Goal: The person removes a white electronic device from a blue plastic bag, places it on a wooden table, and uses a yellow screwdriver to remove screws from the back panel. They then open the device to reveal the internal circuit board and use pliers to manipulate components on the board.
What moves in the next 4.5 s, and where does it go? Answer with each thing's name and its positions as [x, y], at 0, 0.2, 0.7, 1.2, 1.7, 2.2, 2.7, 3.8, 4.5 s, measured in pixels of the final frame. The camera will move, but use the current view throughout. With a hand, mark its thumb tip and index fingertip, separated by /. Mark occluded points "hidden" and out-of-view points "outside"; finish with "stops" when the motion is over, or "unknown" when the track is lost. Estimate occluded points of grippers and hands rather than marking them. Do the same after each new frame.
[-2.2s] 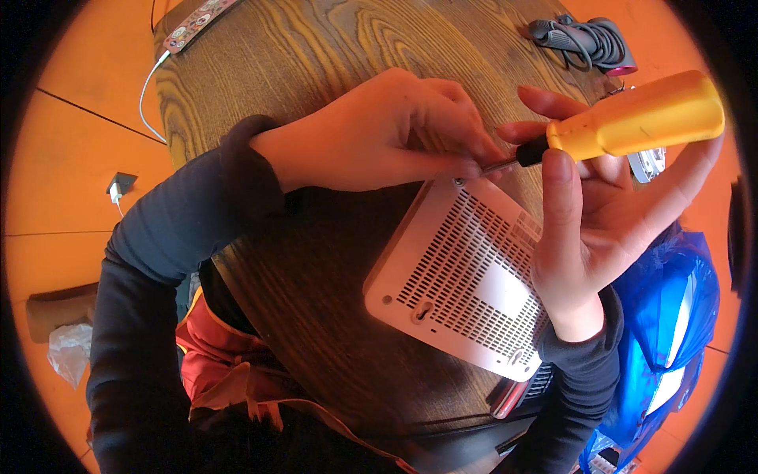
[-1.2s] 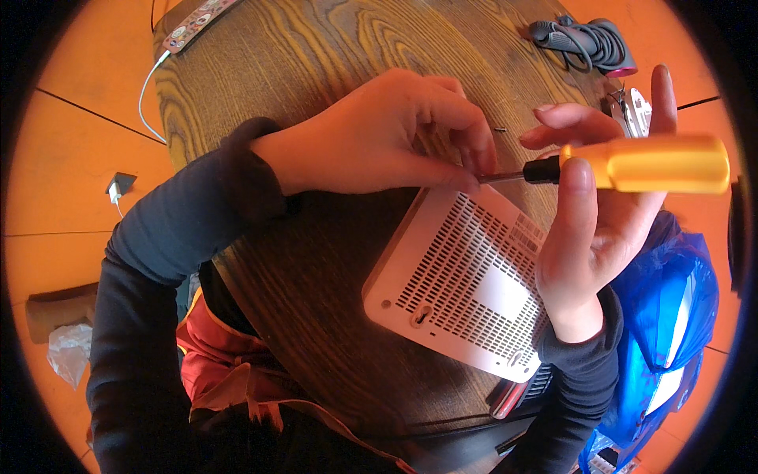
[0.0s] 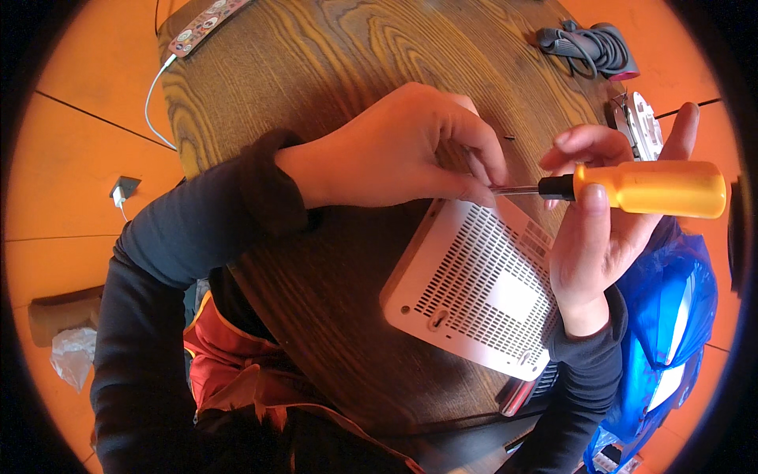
yellow-handled screwdriver: [614, 187] [611, 189] [622, 168] [637, 134] [632, 157] [579, 332] [541, 352] [542, 350] [551, 310]
small metal screw: hidden hidden [478, 177] [506, 119] [512, 127] stops
left hand: [473, 200]/[489, 185] [479, 203]/[491, 186] [461, 186]/[479, 164] [496, 123]/[504, 114] [508, 113]/[520, 105] [523, 236]/[564, 192] [518, 243]/[560, 182] [523, 233]/[564, 188] [438, 305]/[439, 280]
right hand: [579, 175]/[673, 109] [570, 169]/[673, 104] [620, 174]/[701, 136] [645, 141]/[677, 128] [658, 168]/[714, 140] [555, 337]/[589, 288] [473, 395]/[516, 334] [600, 439]/[696, 368] [498, 350]/[672, 286]

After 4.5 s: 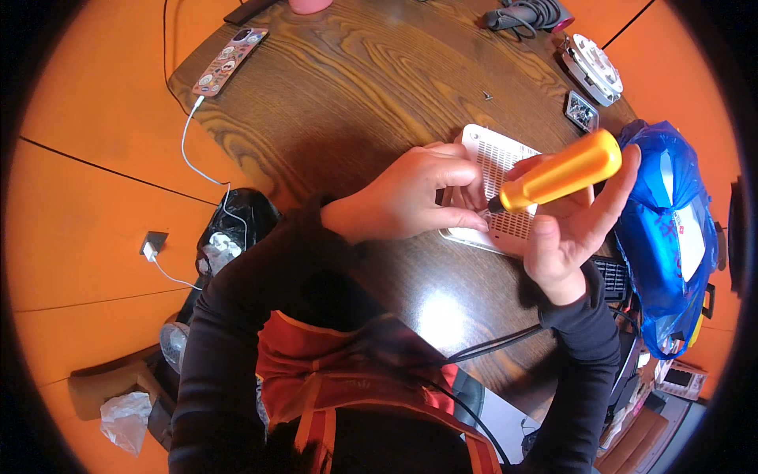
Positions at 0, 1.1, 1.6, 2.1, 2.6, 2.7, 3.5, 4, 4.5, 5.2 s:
yellow-handled screwdriver: [547, 181] [550, 163] [550, 169] [561, 182] [578, 171] [579, 166] [596, 134] [664, 194] [630, 276] [612, 305]
small metal screw: hidden hidden hidden hidden [475, 207] [469, 206] [483, 135] [488, 103] stops
left hand: [476, 230]/[471, 210] [464, 222]/[476, 207] [462, 226]/[472, 207] [458, 222]/[467, 202] [456, 224]/[468, 201] [457, 220]/[465, 203] [489, 104]/[494, 91] [504, 220]/[538, 171] [519, 215]/[556, 175] [520, 211]/[557, 170]
right hand: [527, 221]/[623, 138] [517, 197]/[612, 127] [515, 209]/[607, 136] [516, 206]/[603, 114] [561, 182]/[629, 124] [571, 178]/[630, 125] [594, 138]/[656, 103] [651, 195]/[712, 186] [624, 275]/[692, 284] [589, 384]/[675, 354]

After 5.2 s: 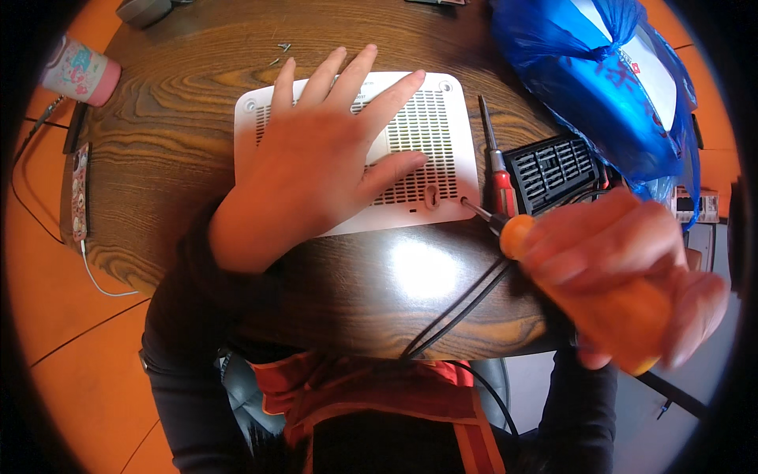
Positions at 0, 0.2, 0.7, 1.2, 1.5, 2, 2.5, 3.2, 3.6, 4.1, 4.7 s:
yellow-handled screwdriver: [568, 278] [590, 224] [572, 137] [573, 137] [582, 155] [585, 168] [580, 182] [606, 202] [606, 193] [587, 168] [620, 215]
left hand: [398, 150]/[418, 74] [411, 152]/[457, 86] [474, 192]/[479, 175] [471, 202]/[476, 178] [476, 201]/[475, 187] [482, 199]/[475, 181] [484, 201]/[482, 185] [485, 193]/[482, 175] [480, 193]/[477, 179] [480, 195]/[481, 181] [476, 199]/[475, 180]
right hand: [557, 397]/[679, 420] [583, 311]/[707, 218] [576, 125]/[614, 57] [604, 139]/[606, 49] [607, 143]/[607, 64] [555, 159]/[589, 136] [583, 223]/[601, 174] [641, 233]/[643, 200] [636, 230]/[637, 185] [649, 184]/[634, 162] [652, 212]/[639, 182]

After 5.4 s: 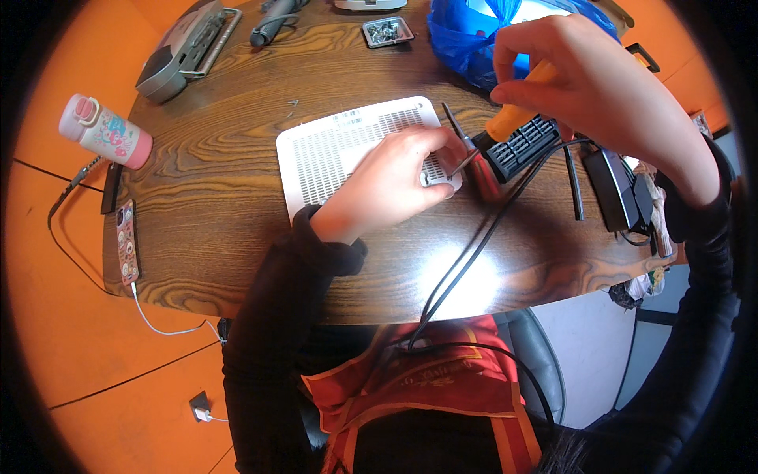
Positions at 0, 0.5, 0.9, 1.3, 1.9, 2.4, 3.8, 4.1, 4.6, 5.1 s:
yellow-handled screwdriver: [512, 116] [527, 116] [520, 123] [516, 122] [512, 125] [510, 119] [511, 125] [513, 127] [512, 136] [514, 130]
right hand: [501, 92]/[511, 85] [538, 110]/[543, 102] [528, 115]/[536, 108] [525, 113]/[533, 107] [512, 105]/[518, 99] [510, 105]/[505, 84] [503, 121]/[503, 97] [502, 124]/[507, 89] [515, 128]/[529, 111] [524, 121]/[507, 83]

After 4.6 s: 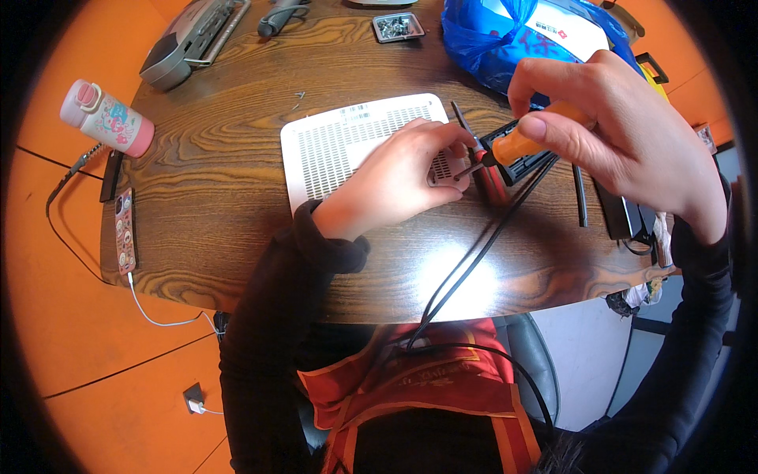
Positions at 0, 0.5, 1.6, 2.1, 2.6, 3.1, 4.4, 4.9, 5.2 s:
yellow-handled screwdriver: [526, 140] [529, 134] [528, 140] [525, 126] [517, 114] [521, 117] [540, 141] [531, 124] [543, 121]
left hand: [458, 190]/[467, 150] [457, 191]/[468, 149] [458, 188]/[466, 150] [458, 194]/[463, 151] [462, 182]/[461, 169] [463, 182]/[463, 165] [463, 179]/[466, 170] [458, 176]/[468, 158] [455, 173]/[465, 157]
right hand: [531, 132]/[543, 116] [540, 126]/[524, 86] [548, 117]/[530, 95] [533, 123]/[518, 76] [544, 112]/[519, 83] [541, 99]/[516, 70] [545, 135]/[531, 91] [534, 132]/[534, 91] [561, 122]/[556, 86]

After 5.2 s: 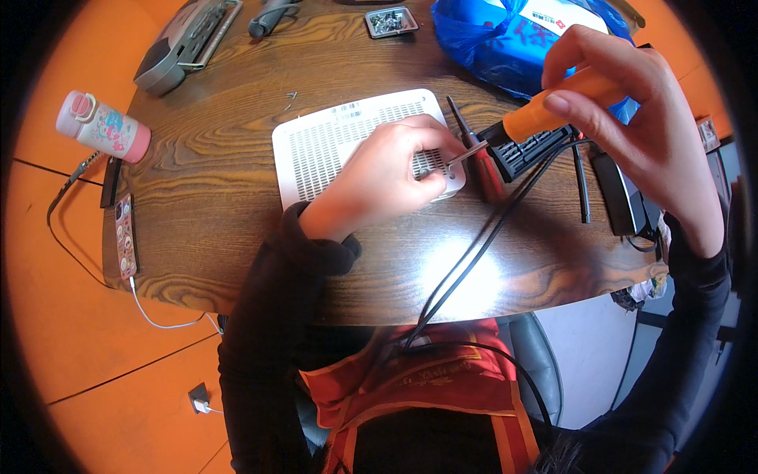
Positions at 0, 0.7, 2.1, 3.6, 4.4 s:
yellow-handled screwdriver: [539, 115] [552, 131] [560, 154] [492, 109] [490, 118]
left hand: [450, 170]/[460, 154] [303, 98]/[300, 92] [297, 110]/[296, 102] [261, 154]/[259, 123] [326, 209]/[303, 161]
right hand: [558, 116]/[552, 78] [592, 128]/[580, 128] [598, 142]/[587, 145] [516, 113]/[500, 108] [510, 127]/[494, 117]

